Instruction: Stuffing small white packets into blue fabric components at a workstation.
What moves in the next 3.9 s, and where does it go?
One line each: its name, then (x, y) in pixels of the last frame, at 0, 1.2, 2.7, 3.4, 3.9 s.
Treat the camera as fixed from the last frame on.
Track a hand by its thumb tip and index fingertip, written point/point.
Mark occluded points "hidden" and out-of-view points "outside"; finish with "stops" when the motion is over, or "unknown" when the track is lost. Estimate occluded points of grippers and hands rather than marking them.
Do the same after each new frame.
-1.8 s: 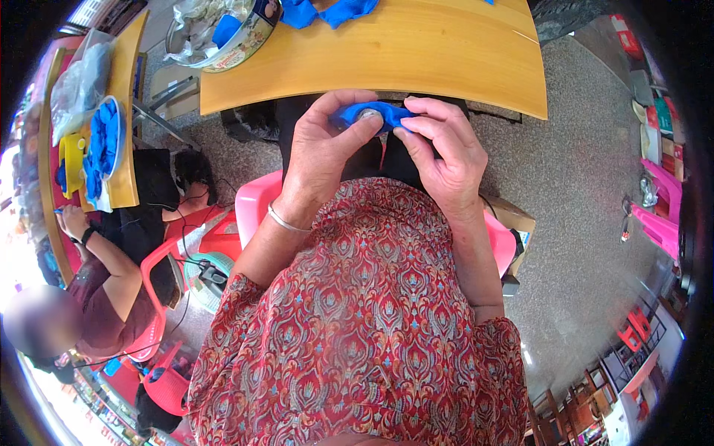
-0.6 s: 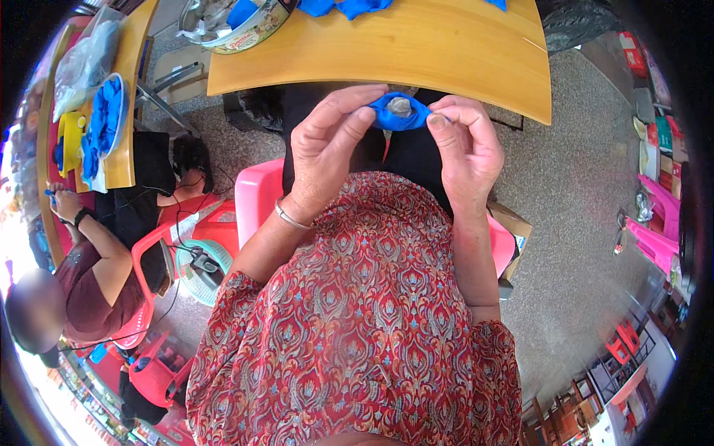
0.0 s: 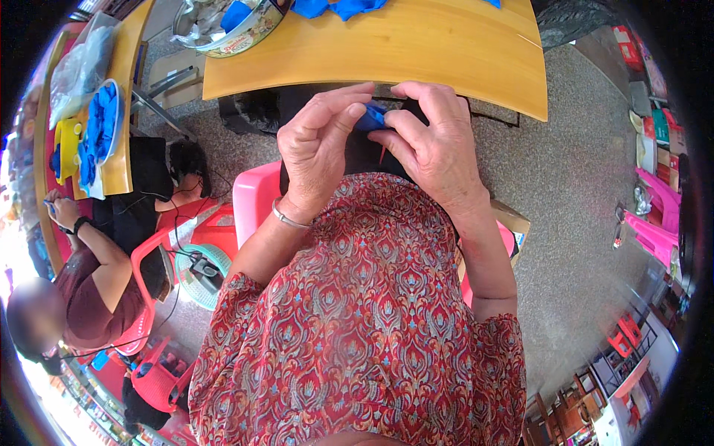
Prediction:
blue fabric pouch stuffed with a packet: (371, 116) (376, 116) (384, 114) (384, 113) (389, 108)
left hand: (358, 107)/(365, 96) (361, 101)/(380, 98) (376, 117)/(379, 101) (385, 124)/(379, 99) (402, 134)/(389, 94)
right hand: (383, 139)/(393, 121) (387, 120)/(382, 121) (385, 137)/(394, 135) (385, 143)/(391, 131) (411, 135)/(395, 116)

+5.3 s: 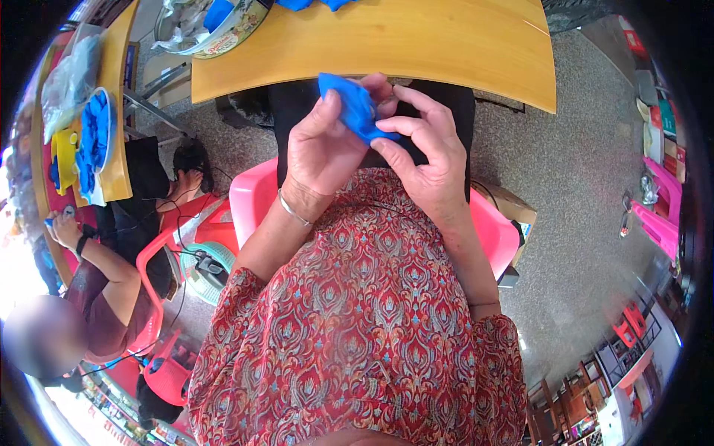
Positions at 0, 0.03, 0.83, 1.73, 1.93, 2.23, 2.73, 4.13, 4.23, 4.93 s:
blue fabric pouch stuffed with a packet: (355, 108) (358, 110) (397, 120) (361, 110) (370, 112) (363, 121) (375, 125) (378, 141) (366, 126) (367, 130)
left hand: (326, 91)/(367, 80) (325, 93)/(366, 81) (367, 109)/(369, 84) (368, 117)/(376, 90) (355, 103)/(377, 91) (341, 90)/(366, 85) (390, 131)/(378, 96) (386, 144)/(385, 113) (366, 121)/(374, 101) (344, 109)/(347, 97)
right hand: (378, 148)/(384, 123) (377, 149)/(385, 123) (409, 113)/(407, 117) (367, 162)/(377, 110) (375, 141)/(383, 107) (372, 136)/(375, 117) (392, 100)/(392, 88) (411, 91)/(410, 96) (406, 114)/(405, 112) (394, 135)/(398, 124)

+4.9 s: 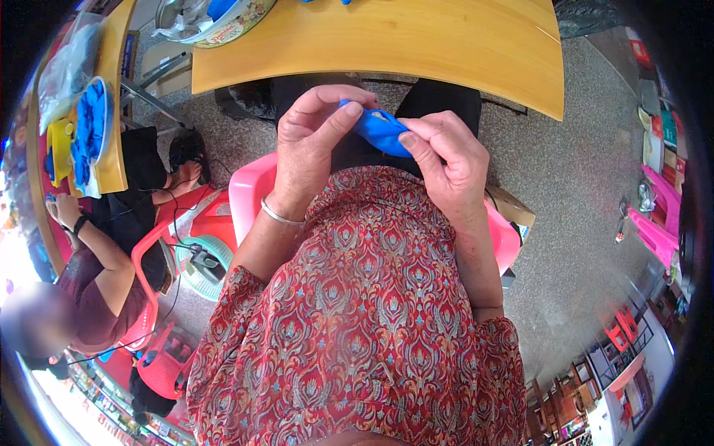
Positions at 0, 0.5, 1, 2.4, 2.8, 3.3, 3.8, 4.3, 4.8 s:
blue fabric pouch stuffed with a packet: (378, 129) (372, 119) (424, 96) (389, 135) (386, 148) (393, 117) (441, 67) (421, 93) (396, 98)
left hand: (356, 106)/(360, 94) (342, 89)/(343, 83) (319, 85)/(330, 76) (389, 131)/(395, 124) (395, 143)/(398, 139) (358, 104)/(371, 104) (323, 89)/(341, 84) (367, 96)/(376, 90) (381, 99)/(387, 99)
right hand: (405, 135)/(410, 124) (389, 137)/(397, 119) (434, 103)/(431, 100) (397, 96)/(395, 98) (386, 121)/(385, 113) (416, 96)/(406, 96) (438, 99)/(439, 80) (431, 105)/(425, 102) (405, 118)/(404, 108)

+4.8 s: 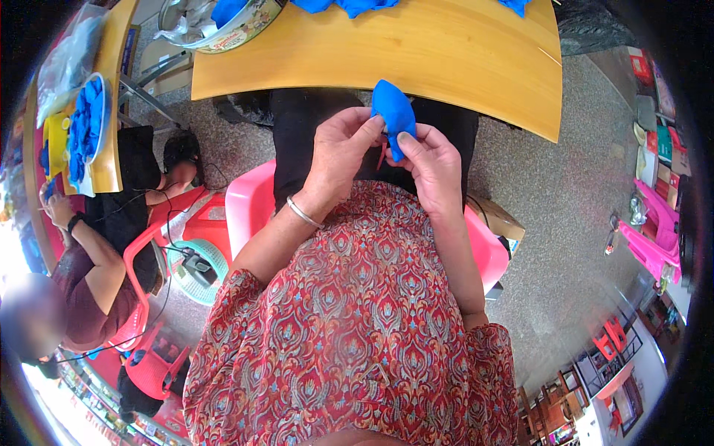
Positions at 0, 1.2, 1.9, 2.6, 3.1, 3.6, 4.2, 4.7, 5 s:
blue fabric pouch stuffed with a packet: (394, 116) (390, 135) (395, 132) (395, 148) (402, 145) (397, 158) stops
left hand: (379, 117)/(384, 116) (366, 106)/(399, 103) (403, 147)/(401, 112) (380, 132)/(400, 125) (368, 135)/(388, 121) (378, 143)/(387, 137) (377, 159)/(382, 141) (359, 148)/(369, 130) (375, 165)/(375, 132)
right hand: (401, 137)/(401, 125) (401, 151)/(393, 116) (397, 161)/(400, 129) (403, 153)/(406, 134) (409, 158)/(419, 138) (420, 151)/(420, 144) (405, 175)/(415, 143) (405, 166)/(406, 147) (411, 172)/(417, 145)

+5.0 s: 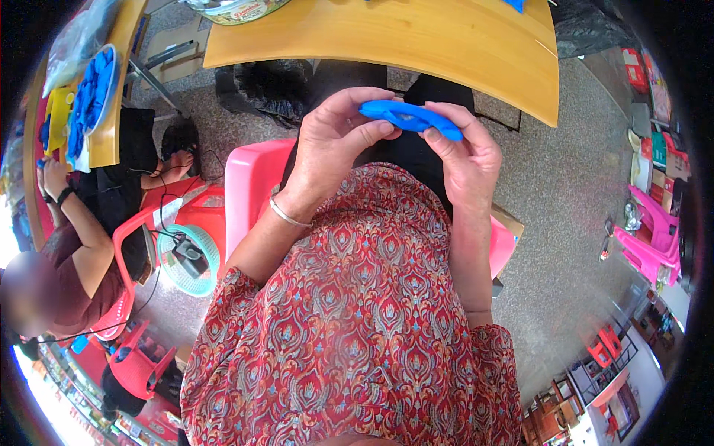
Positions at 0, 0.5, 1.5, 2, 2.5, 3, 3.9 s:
blue fabric pouch stuffed with a packet: (409, 118) (389, 121) (447, 63) hidden hidden hidden hidden
empty blue fabric pouch: hidden hidden hidden hidden outside (403, 30) (367, 87)
left hand: (388, 125)/(388, 95) (376, 128)/(375, 98) (339, 80)/(360, 83) (363, 91)/(371, 89) (366, 97)/(375, 96) (364, 56)/(351, 32) (339, 69)/(351, 73)
right hand: (423, 134)/(429, 108) (390, 132)/(404, 100) (452, 70)/(459, 62) (506, 2)/outside outside (448, 20)/(436, 14) (398, 85)/(406, 66)

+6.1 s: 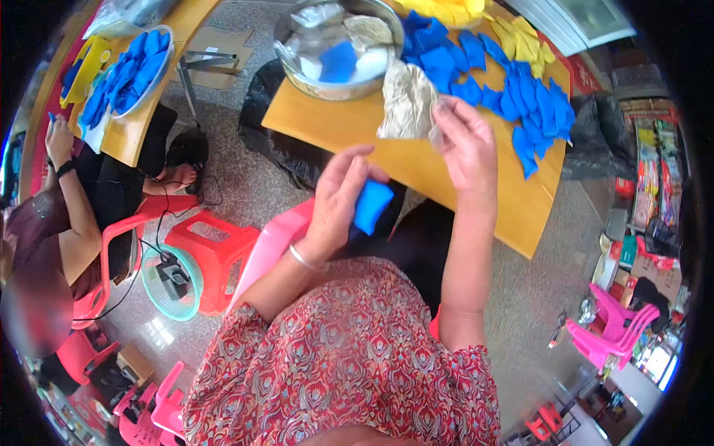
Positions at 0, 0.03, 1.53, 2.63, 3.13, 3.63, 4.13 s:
empty blue fabric pouch: (371, 205) (374, 208) (386, 265) (390, 263) (391, 262) (388, 273) (381, 259)
whitish translucent filling packet: (408, 103) (410, 120) (419, 222) (421, 226) (422, 227) (412, 239) (402, 218)
left hand: (366, 168)/(377, 160) (370, 166)/(378, 154) (408, 240)/(408, 227) (407, 226)/(410, 218) (403, 225)/(406, 220) (400, 221)/(406, 214) (384, 211)/(388, 199)
right hand: (438, 99)/(425, 95) (440, 120)/(426, 113) (435, 221)/(432, 208) (423, 237)/(427, 214) (455, 221)/(450, 216) (445, 220)/(446, 214) (437, 226)/(442, 210)

